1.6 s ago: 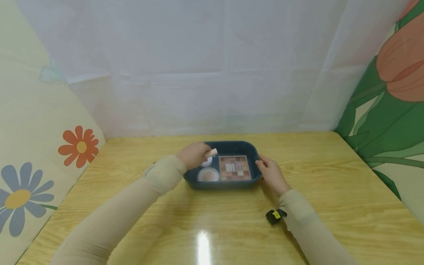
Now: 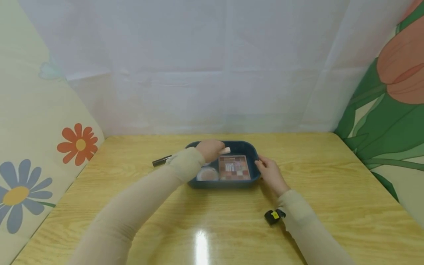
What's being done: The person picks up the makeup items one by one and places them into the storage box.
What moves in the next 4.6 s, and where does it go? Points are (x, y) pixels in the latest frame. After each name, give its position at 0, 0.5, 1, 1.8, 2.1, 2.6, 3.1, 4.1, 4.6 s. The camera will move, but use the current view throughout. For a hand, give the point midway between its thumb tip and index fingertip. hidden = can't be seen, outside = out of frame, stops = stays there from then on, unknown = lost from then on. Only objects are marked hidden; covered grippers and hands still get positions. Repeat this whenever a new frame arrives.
pale pink cosmetic tube: (225, 151) (230, 151) (233, 153) (235, 153) (235, 155) (238, 155) (234, 155) stops
left hand: (228, 154) (229, 154) (233, 158) (233, 161) (232, 166) (236, 162) (231, 163) (213, 155) (208, 155)

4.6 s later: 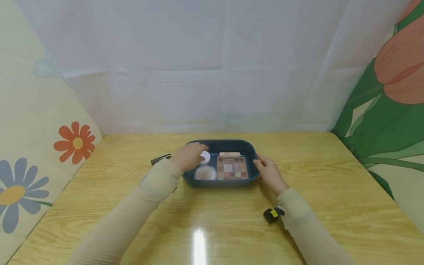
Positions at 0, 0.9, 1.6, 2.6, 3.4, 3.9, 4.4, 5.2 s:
black lipstick tube: (160, 159) hidden hidden (167, 157) (170, 160) (169, 159) (169, 157) (177, 150)
left hand: (207, 154) (188, 149) (174, 154) (162, 160) (168, 163) (168, 163) (168, 162) (176, 155)

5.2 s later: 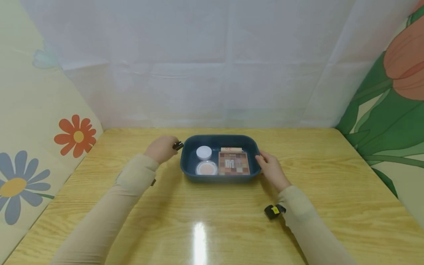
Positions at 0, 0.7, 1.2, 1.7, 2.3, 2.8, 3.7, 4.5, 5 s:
black lipstick tube: (178, 146) (185, 145) (191, 146) (198, 146) (205, 145) (212, 144) (224, 144) (226, 146) (222, 148)
left hand: (177, 150) (186, 149) (190, 150) (197, 149) (204, 149) (209, 150) (225, 146) (225, 148) (220, 150)

